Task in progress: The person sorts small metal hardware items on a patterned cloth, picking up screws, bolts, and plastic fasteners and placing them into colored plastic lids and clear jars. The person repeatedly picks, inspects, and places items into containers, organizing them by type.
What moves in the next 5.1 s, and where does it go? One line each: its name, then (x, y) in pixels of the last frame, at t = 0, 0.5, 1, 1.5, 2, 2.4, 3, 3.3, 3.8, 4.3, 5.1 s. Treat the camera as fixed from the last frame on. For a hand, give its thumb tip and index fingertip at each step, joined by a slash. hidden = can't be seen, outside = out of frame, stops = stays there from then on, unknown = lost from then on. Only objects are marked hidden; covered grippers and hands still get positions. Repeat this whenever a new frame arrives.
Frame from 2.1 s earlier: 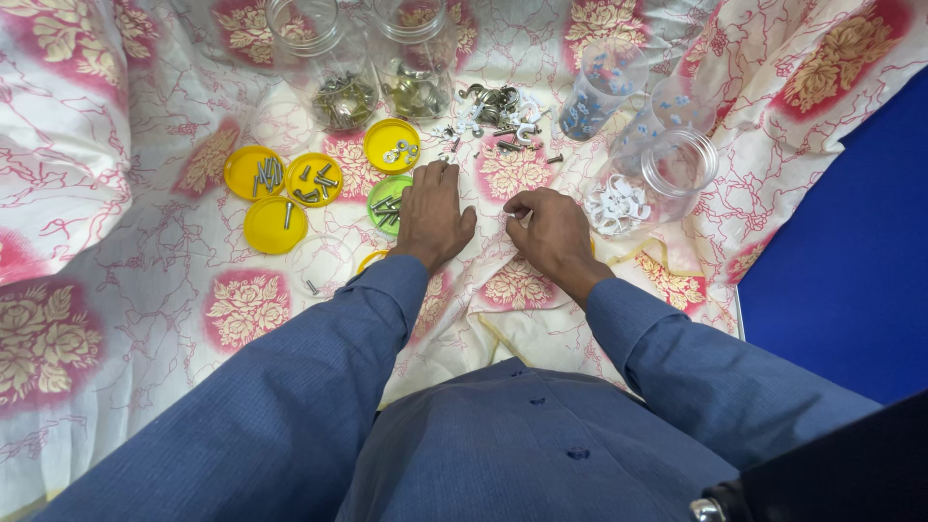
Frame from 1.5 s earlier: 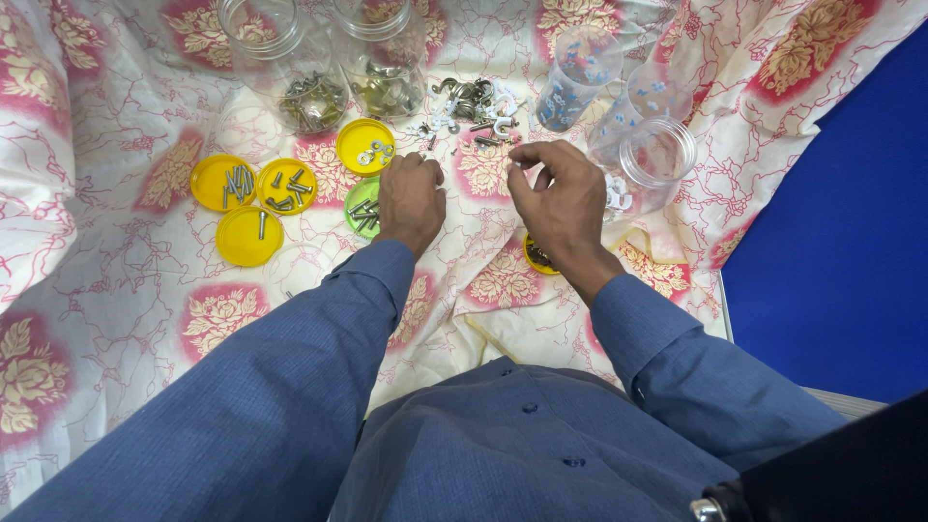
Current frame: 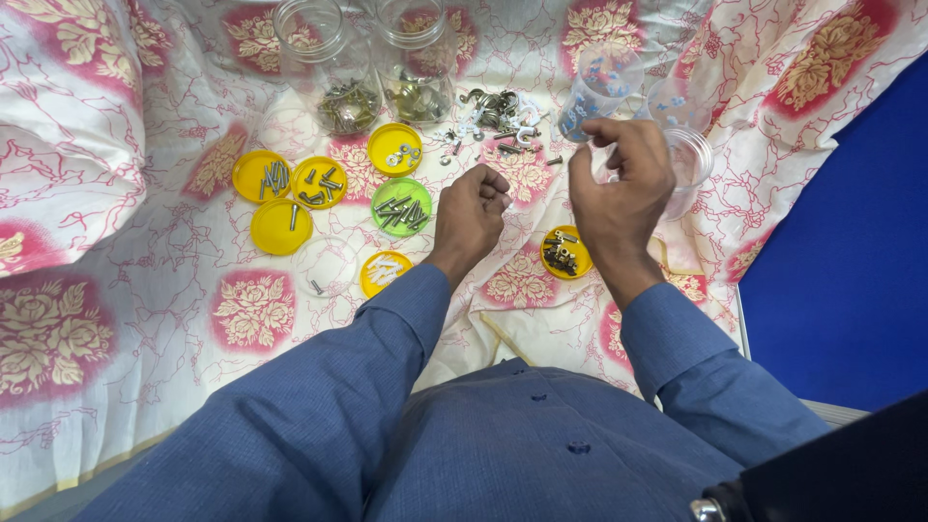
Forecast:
tiny metal nail: (506, 194) (515, 185) (529, 175) (625, 118) hidden hidden hidden hidden hidden hidden hidden
left hand: (505, 199)/(502, 192) (514, 187)/(512, 170) (510, 182)/(508, 173) (469, 158)/(462, 146) (446, 141)/(447, 125) (448, 142)/(447, 132) (448, 141)/(454, 136) (447, 147)/(451, 149) (468, 159)/(462, 157) (509, 183)/(500, 183) (513, 191)/(511, 185)
right hand: (584, 150)/(587, 129) (522, 194)/(518, 177) (538, 183)/(532, 165) (626, 121)/(632, 110) (666, 142)/(670, 132) (666, 136)/(667, 128) (607, 128)/(609, 119) (586, 133)/(586, 125) (553, 153)/(551, 140) (529, 194)/(534, 168) (524, 205)/(526, 191)

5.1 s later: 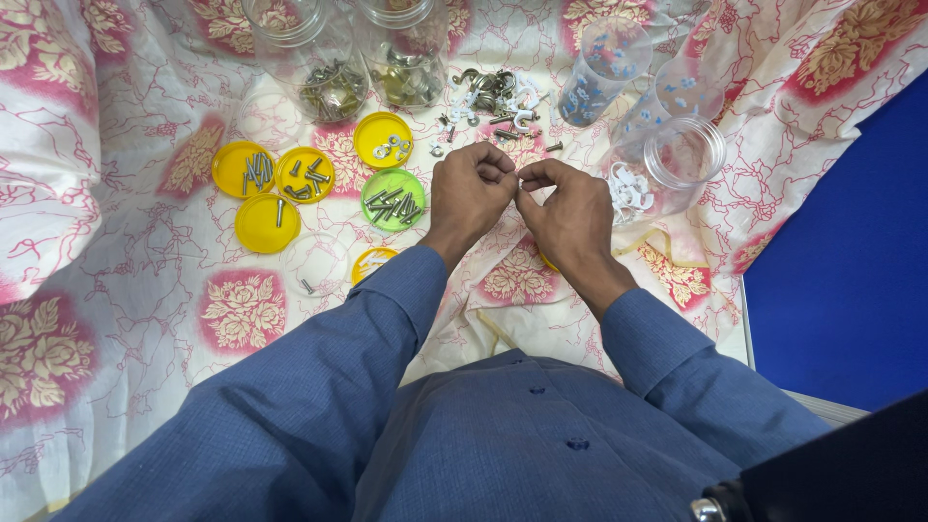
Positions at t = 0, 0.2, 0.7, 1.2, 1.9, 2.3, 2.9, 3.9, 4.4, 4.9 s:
small white cable clip: hidden hidden hidden hidden hidden hidden (522, 180) (566, 148) (674, 103) (697, 119)
tiny metal nail: (519, 181) (521, 181) (549, 151) (641, 107) hidden hidden hidden hidden hidden hidden
left hand: (510, 177)/(508, 171) (513, 177)/(508, 172) (455, 163)/(448, 128) (436, 165)/(440, 160) (462, 181)/(462, 179) (499, 188)/(498, 184) (517, 180)/(510, 175) (501, 177)/(497, 169) (451, 167)/(456, 164) (455, 169)/(455, 165)
right hand: (522, 193)/(524, 178) (524, 190)/(525, 175) (551, 155)/(552, 144) (642, 110)/(644, 106) (675, 137)/(681, 120) (595, 149)/(597, 138) (523, 207)/(526, 177) (571, 159)/(576, 137) (663, 105)/(680, 97) (694, 134)/(704, 112)

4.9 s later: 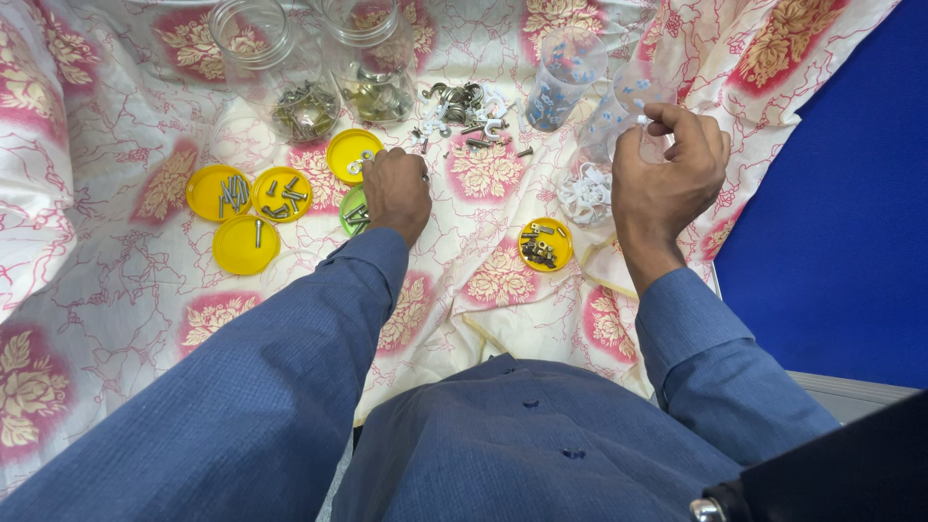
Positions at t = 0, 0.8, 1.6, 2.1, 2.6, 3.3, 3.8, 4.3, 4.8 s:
thick silver bolt: (477, 144) (477, 144) (465, 146) (460, 176) (456, 183) (413, 247) (384, 249) (368, 251) (322, 203)
left hand: (423, 181)/(423, 177) (372, 157)/(371, 155) (348, 168)/(339, 162) (342, 198)/(337, 190) (364, 217)/(359, 207) (407, 253)/(404, 246) (370, 245)/(372, 242) (354, 250)/(351, 240) (320, 206)/(315, 201)
right hand: (642, 135)/(648, 113) (510, 168)/(514, 131) (464, 179)/(465, 132) (460, 183)/(460, 171) (457, 193)/(457, 184) (422, 236)/(413, 240) (391, 248)/(393, 260) (375, 246)/(380, 260) (400, 219)/(403, 210)

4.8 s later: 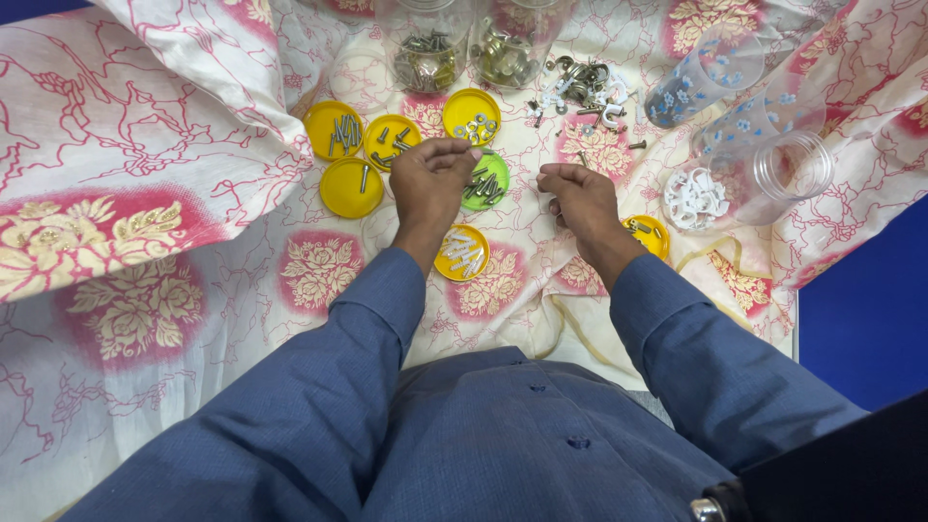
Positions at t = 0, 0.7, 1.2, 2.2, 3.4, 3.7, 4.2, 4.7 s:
thick silver bolt: (474, 151) hidden hidden hidden (398, 128) (400, 133) (397, 146) hidden
slim silver screw: hidden hidden hidden hidden (577, 108) (564, 119) (561, 156) (563, 168)
left hand: (477, 153)/(469, 147) outside outside (477, 143)/(477, 131) (402, 133)/(392, 122) (397, 141)/(390, 131) (398, 160)/(392, 145) (420, 178)/(412, 163)
right hand: (543, 182)/(542, 174) (583, 155)/(591, 154) (573, 147)/(575, 146) (535, 152)/(536, 142) (575, 122)/(579, 97) (562, 131)/(568, 113) (562, 164)/(568, 157) (566, 183)/(569, 170)

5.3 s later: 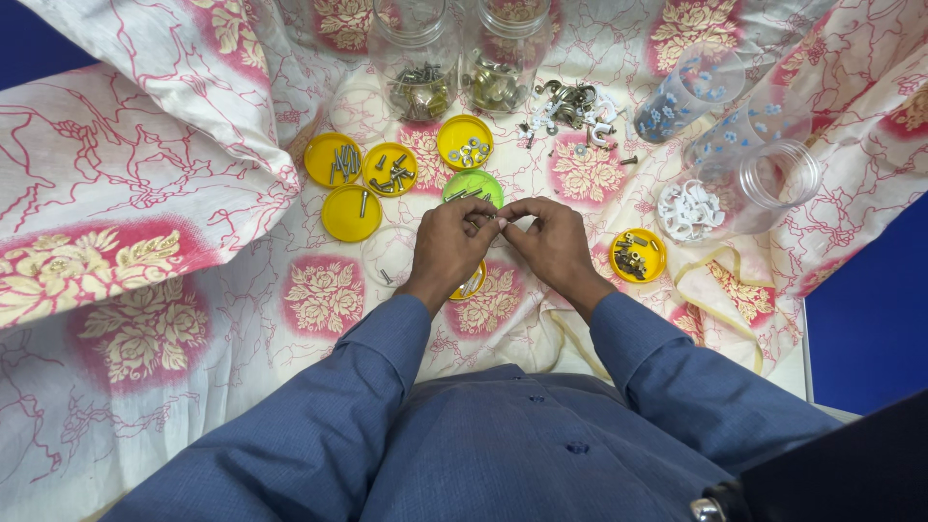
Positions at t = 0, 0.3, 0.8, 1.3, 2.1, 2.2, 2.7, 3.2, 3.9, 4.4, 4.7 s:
dark flat-head bolt: (628, 161) (628, 161) (628, 161) (628, 161) (617, 156) (615, 155) hidden hidden (501, 217) (476, 201) (430, 168)
slim silver screw: (497, 215) (487, 230) (436, 220) (461, 208) hidden hidden hidden hidden hidden hidden hidden
left hand: (503, 225)/(492, 214) (488, 238)/(482, 225) (431, 222)/(429, 219) (462, 211)/(457, 202) (518, 219)/(483, 172) (519, 221)/(484, 173) (519, 224)/(482, 176) (517, 228)/(481, 185) (500, 237)/(493, 229) (473, 206)/(467, 202) (432, 174)/(425, 172)
right hand: (504, 229)/(503, 216) (516, 239)/(519, 219) (531, 255)/(543, 222) (536, 245)/(547, 217) (589, 173)/(624, 138) (590, 174)/(618, 149) (603, 183)/(620, 156) (582, 204)/(581, 197) (507, 220)/(507, 212) (523, 208)/(527, 201) (539, 191)/(545, 174)

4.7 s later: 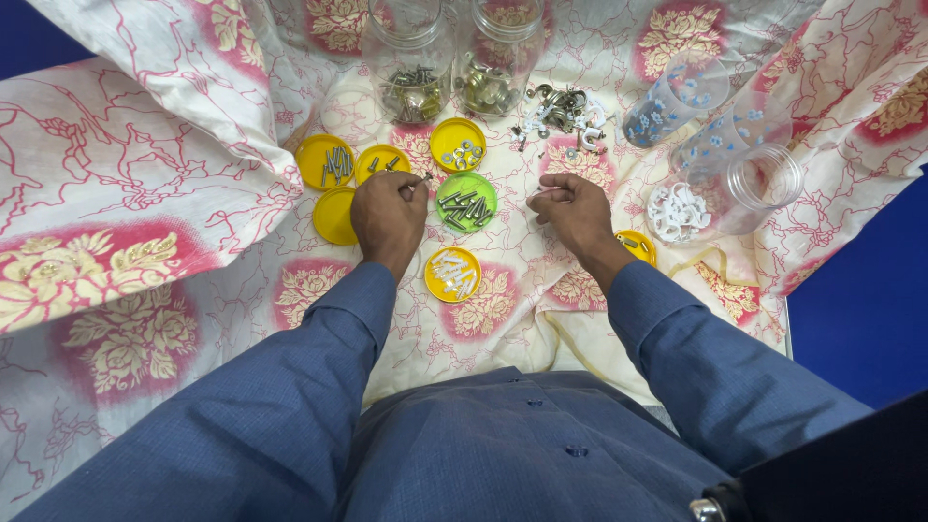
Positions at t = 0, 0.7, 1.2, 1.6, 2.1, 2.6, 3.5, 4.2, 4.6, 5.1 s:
dark flat-head bolt: (422, 178) (386, 151) hidden hidden hidden hidden hidden hidden hidden hidden
large white cable clip: (590, 138) (591, 130) (583, 171) (638, 150) (805, 160) (788, 197) hidden hidden hidden hidden
left hand: (425, 188)/(418, 185) (393, 159)/(381, 154) (419, 179)/(409, 172) (496, 242)/(473, 205) (524, 272)/(473, 209) (538, 274)/(480, 209) (589, 230)/(566, 182) (575, 191)/(568, 173) (576, 159)/(573, 140) (582, 112)/(590, 77)
right hand: (534, 203)/(540, 185) (563, 164)/(587, 132) (576, 178)/(581, 177) (637, 163)/(646, 158) (804, 186)/(814, 188) (796, 196)/(816, 200) (627, 194)/(637, 160) (594, 164)/(607, 127) (595, 148)/(601, 124) (605, 134)/(608, 127)

